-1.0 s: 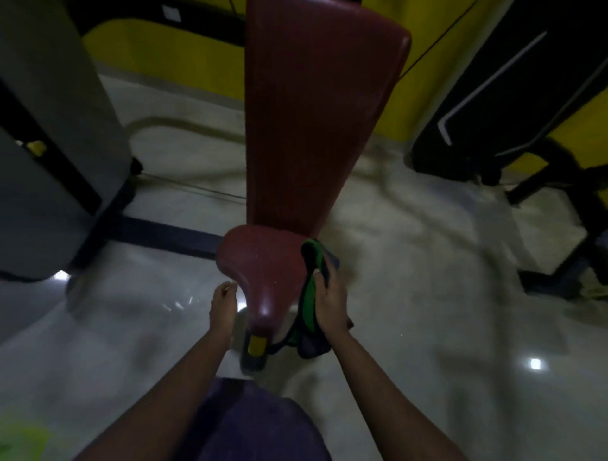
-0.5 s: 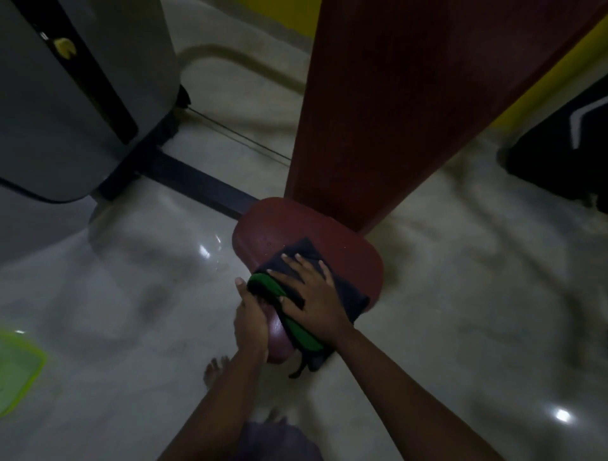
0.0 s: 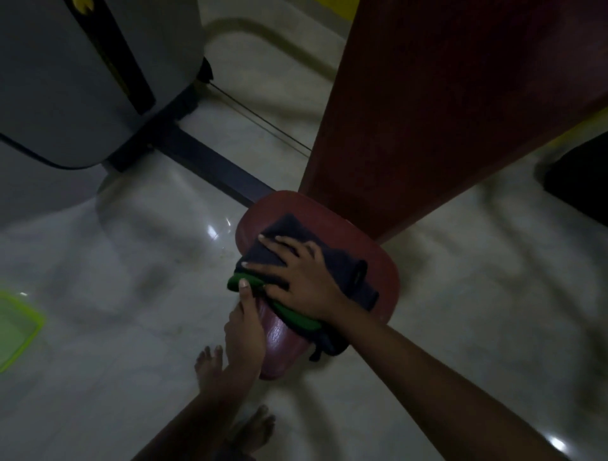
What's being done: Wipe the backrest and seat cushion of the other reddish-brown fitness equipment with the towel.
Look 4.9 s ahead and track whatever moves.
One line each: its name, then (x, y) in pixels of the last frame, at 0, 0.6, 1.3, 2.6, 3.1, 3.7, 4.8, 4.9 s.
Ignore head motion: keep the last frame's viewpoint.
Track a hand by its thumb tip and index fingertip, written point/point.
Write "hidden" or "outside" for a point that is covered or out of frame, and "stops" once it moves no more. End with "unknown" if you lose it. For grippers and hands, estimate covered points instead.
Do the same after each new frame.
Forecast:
dark gray and green towel: (306, 281) (304, 227) (324, 229) (319, 327) (292, 332) (271, 230) (172, 348) (30, 406)
left hand: (238, 282)/(256, 290) (236, 283)/(256, 288) (241, 280)/(260, 289) (252, 283)/(278, 288) (214, 284)/(268, 289) (240, 270)/(256, 283) (71, 379)/(86, 356) outside
right hand: (263, 286)/(243, 261) (266, 212)/(260, 191) (288, 207)/(292, 182) (310, 301)/(333, 283) (246, 326)/(248, 293) (234, 251)/(225, 237) (125, 323)/(100, 290) outside

